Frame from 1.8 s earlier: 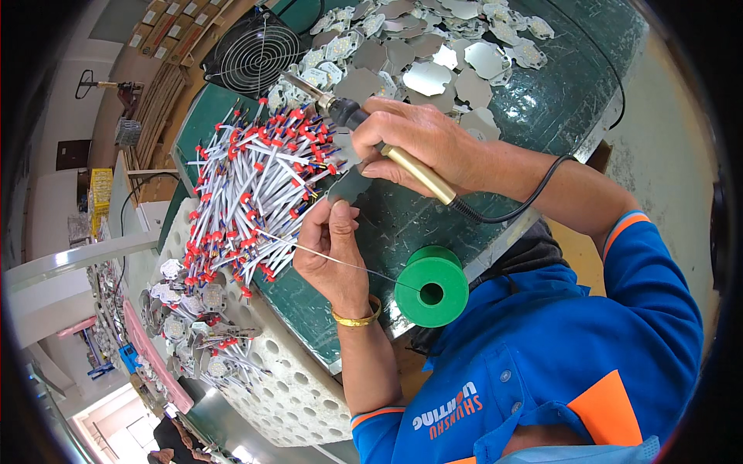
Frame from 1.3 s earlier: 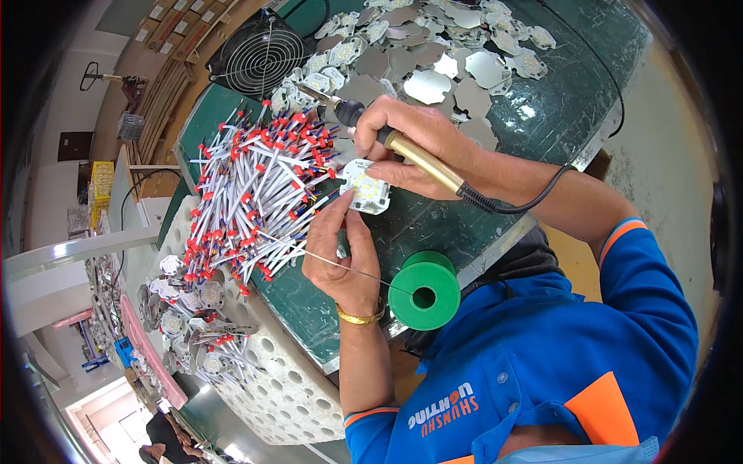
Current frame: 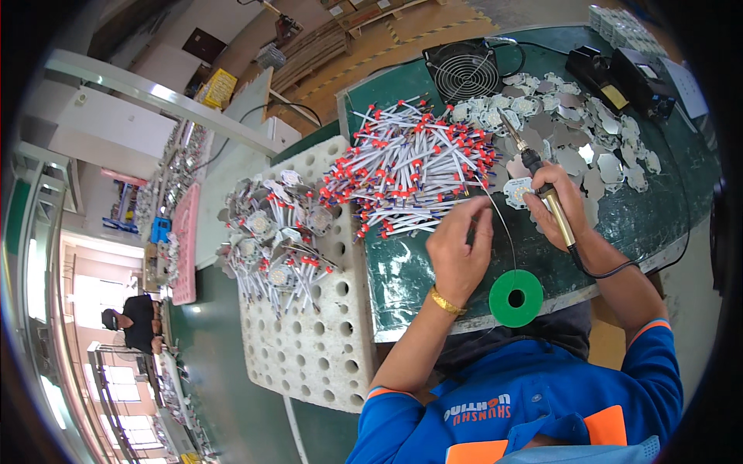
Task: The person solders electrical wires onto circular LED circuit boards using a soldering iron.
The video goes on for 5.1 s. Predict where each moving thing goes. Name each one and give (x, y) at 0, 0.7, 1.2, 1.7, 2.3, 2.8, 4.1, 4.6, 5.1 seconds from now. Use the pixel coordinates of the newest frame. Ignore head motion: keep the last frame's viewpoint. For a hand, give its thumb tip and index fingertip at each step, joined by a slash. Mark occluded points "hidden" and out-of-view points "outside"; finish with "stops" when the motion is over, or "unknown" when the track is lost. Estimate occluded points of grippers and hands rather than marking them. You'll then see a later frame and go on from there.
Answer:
soldering iron with gold handle: (543, 186) (538, 184) (532, 181) (528, 182) (530, 182) (532, 185) (546, 181) (549, 177) (543, 187)
white LED circuit board: (519, 193) (516, 186) (514, 184) (512, 182) (513, 180) (516, 182) (521, 181) (521, 178) (510, 204)
bunch of white wires with red ends: hidden (401, 142) (398, 150) (383, 152) (373, 149) (313, 170) (446, 219) stops
white wire with red grommet: hidden hidden hidden hidden hidden hidden hidden (432, 273) (476, 238)
left hand: (484, 208)/(481, 196) (428, 177)/(383, 128) (409, 193)/(387, 131) (390, 176)/(370, 137) (363, 168)/(357, 139) (324, 192)/(317, 173) (464, 258)/(462, 244) (407, 285)/(408, 280) (461, 253)/(459, 232)

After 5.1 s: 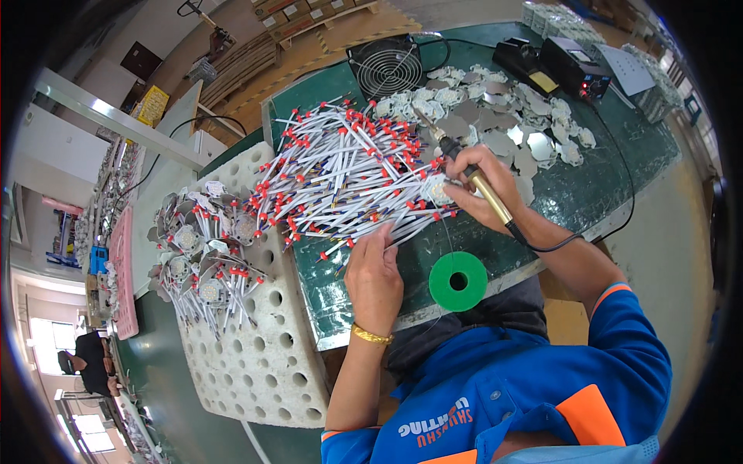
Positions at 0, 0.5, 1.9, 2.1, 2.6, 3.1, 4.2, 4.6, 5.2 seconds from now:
soldering iron with gold handle: (470, 169) (453, 186) (482, 167) (480, 168) (475, 188) (475, 176) (499, 163) (523, 201) (506, 209)
white LED circuit board: (438, 190) (428, 219) (449, 171) (449, 172) (452, 194) (443, 185) (416, 168) (394, 139) (398, 136)
white wire with red grommet: (406, 230) hidden (416, 178) (414, 180) (409, 179) (403, 178) (377, 141) (355, 125) (356, 127)
thin solder wire strand: (442, 220) (442, 220) (433, 207) (430, 205) (445, 225) (433, 206) (440, 193) (428, 184) (424, 173)
left hand: (392, 247)/(387, 225) (420, 221)/(414, 209) (430, 202)/(437, 197) (428, 202)/(436, 199) (436, 198)/(441, 202) (431, 203)/(429, 192) (407, 192)/(408, 188) (387, 166)/(386, 163) (390, 166)/(390, 159)
right hand: (447, 189)/(458, 170) (435, 209)/(437, 187) (459, 173)/(472, 158) (456, 176)/(469, 163) (464, 195)/(469, 192) (455, 185)/(464, 171) (475, 179)/(481, 162) (552, 256)/(518, 206) (505, 225)/(498, 210)

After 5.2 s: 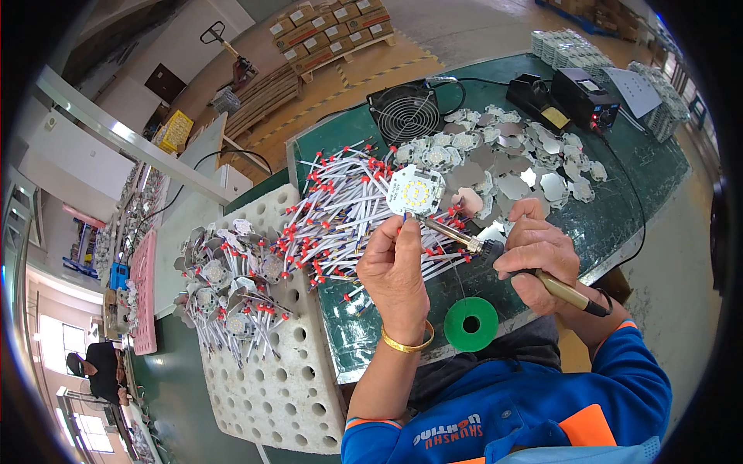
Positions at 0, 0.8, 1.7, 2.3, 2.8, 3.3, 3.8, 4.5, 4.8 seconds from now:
soldering iron with gold handle: (513, 262) (520, 255) (491, 223) (492, 227) (539, 257) (526, 262) (524, 264) (519, 263) (527, 253)
white LED circuit board: (416, 191) (419, 200) (459, 226) (459, 229) (449, 227) (450, 224) (449, 226) stops
white wire with red grommet: (377, 183) (381, 184) (401, 203) (398, 204) (389, 198) stops
thin solder wire strand: (437, 241) (440, 245) (439, 255) (448, 255) (451, 253) stops
left hand: (408, 221)/(408, 214) (412, 223)/(414, 221) (437, 239)/(441, 224) (441, 240)/(442, 224) (425, 235)/(429, 218) stops
right hand: (512, 276)/(505, 264) (517, 262)/(513, 258) (471, 229)/(483, 223) (472, 234)/(482, 225) (545, 281)/(536, 258) (527, 280)/(521, 269) (522, 282)/(518, 273) (517, 271)/(506, 273) (527, 264)/(520, 260)

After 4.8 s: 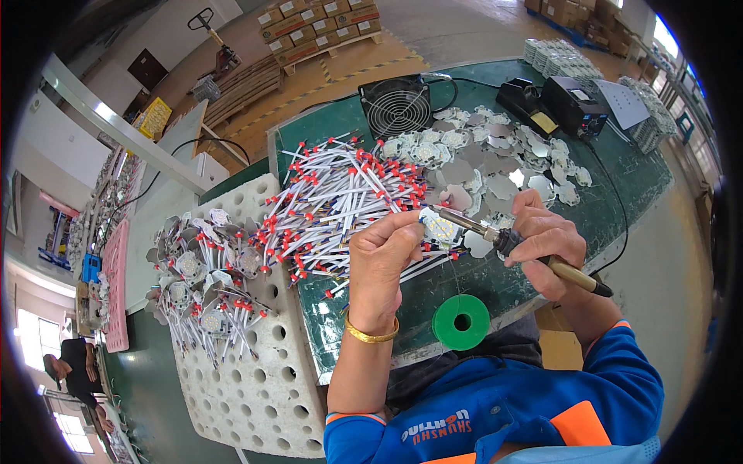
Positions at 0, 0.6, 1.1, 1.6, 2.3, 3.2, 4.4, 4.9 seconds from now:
soldering iron with gold handle: (525, 249) (503, 221) (505, 218) (484, 244) (498, 204) (481, 203) (471, 222) (488, 208)
white LED circuit board: (441, 225) (469, 236) (424, 207) (399, 218) (362, 236) (385, 241) (420, 237) (401, 242)
white LED circuit board: hidden hidden (483, 238) (471, 234) (468, 218) (456, 222) (456, 238) (467, 219)
white wire with red grommet: (378, 191) (392, 196) (388, 182) (395, 209) (395, 198) (385, 183) (385, 192) (393, 195)
white wire with red grommet: hidden hidden hidden (424, 239) (409, 230) (426, 216) hidden (434, 223)
thin solder wire strand: (447, 252) (440, 252) (434, 257) (419, 256) (418, 276) (423, 254) (427, 271) (424, 261)
left hand: (414, 226)/(422, 214) (438, 230)/(444, 224) (388, 213)/(430, 236) (446, 248)/(441, 237) (377, 225)/(391, 219) (413, 237)/(398, 196) (433, 236)/(430, 222) (426, 237)/(437, 215)
right hand: (523, 261)/(519, 256) (480, 235)/(489, 219) (480, 222)/(488, 209) (482, 254)/(478, 240) (477, 212)/(488, 196) (458, 220)/(471, 198) (451, 246)/(463, 217) (470, 221)/(479, 199)

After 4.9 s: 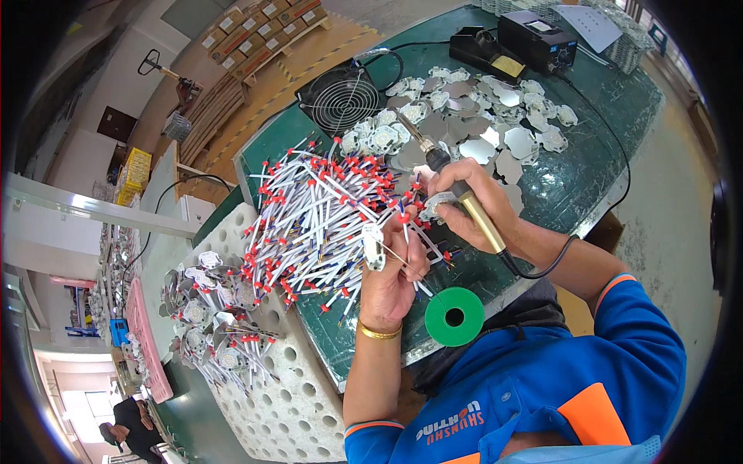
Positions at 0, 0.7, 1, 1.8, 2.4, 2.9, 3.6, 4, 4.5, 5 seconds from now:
soldering iron with gold handle: (457, 187) (465, 200) (466, 218) (472, 211) (463, 226) (476, 180) (453, 209) stops
white LED circuit board: (373, 247) (389, 237) (396, 232) (395, 232) (382, 233) (390, 233) (395, 240) (390, 244) stops
white LED circuit board: (438, 205) (436, 216) (439, 218) (446, 222) (439, 234) (454, 203) (435, 233) (435, 235) (432, 235) (432, 228)
white wire with red grommet: (403, 218) (407, 217) (410, 220) (419, 228) (409, 221) (423, 233) hidden hidden hidden hidden
thin solder wire strand: (402, 261) (409, 269) (409, 270) (410, 271) (409, 269) (411, 273) (392, 280) stops
left hand: (396, 238)/(406, 208) (412, 237)/(409, 224) (421, 237)/(418, 227) (417, 238)/(423, 226) (412, 234)/(415, 225) (428, 244)/(428, 232) (429, 245)/(422, 237) (428, 251)/(418, 243) stops
right hand: (443, 206)/(444, 182) (440, 218)/(450, 195) (447, 225)/(453, 216) (446, 220)/(458, 209) (442, 225)/(452, 218) (450, 199)/(457, 184) (433, 229)/(437, 209) (431, 232)/(434, 213) (431, 236)/(433, 219) (433, 239)/(436, 215)

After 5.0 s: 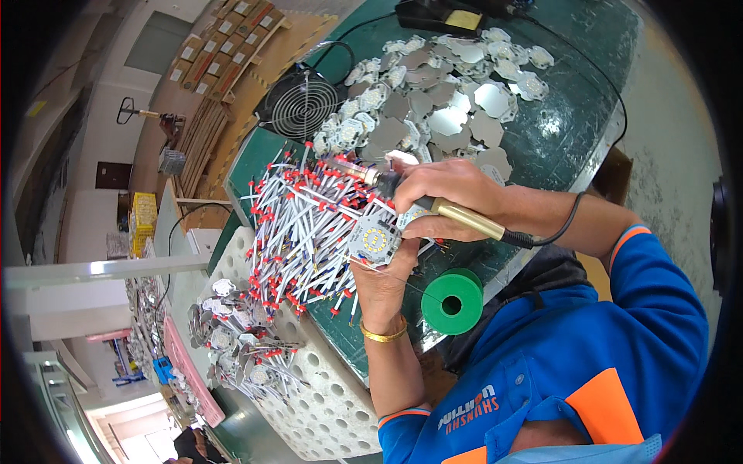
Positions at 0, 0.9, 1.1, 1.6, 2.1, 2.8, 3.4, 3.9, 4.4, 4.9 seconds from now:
soldering iron with gold handle: (423, 201) (470, 254) (471, 256) (471, 256) (462, 249) (417, 192) (436, 196) (454, 177) (495, 248) (489, 248)
white LED circuit board: (375, 240) (311, 262) (310, 266) (311, 269) (306, 263) (359, 234) (349, 232) (331, 241) (312, 252) (313, 253)
white LED circuit board: (413, 217) (341, 212) (340, 215) (341, 217) (337, 215) (400, 216) (405, 211) (393, 217) (380, 231) (381, 232)
white wire with red grommet: hidden (297, 223) (296, 226) (297, 227) (298, 225) (314, 214) (312, 212) (307, 217) (287, 229) (286, 232)
thin solder wire strand: (387, 275) (390, 252) (387, 254) (389, 256) (390, 251) (410, 255) (407, 245) (407, 249) (390, 262) (389, 265)
left hand: (414, 236)/(400, 230) (344, 241)/(341, 251) (347, 244)/(341, 252) (347, 245)/(339, 251) (342, 241)/(344, 254) (402, 231)/(403, 234) (396, 234)/(392, 217) (380, 238)/(374, 224) (364, 251)/(358, 238) (366, 256)/(360, 242)
right hand: (413, 231)/(406, 208) (500, 293)/(466, 254) (496, 293)/(465, 257) (490, 284)/(463, 258) (467, 246)/(450, 255) (409, 200)/(401, 184) (411, 210)/(419, 202) (437, 205)/(436, 189) (505, 260)/(489, 262) (496, 248)/(476, 271)

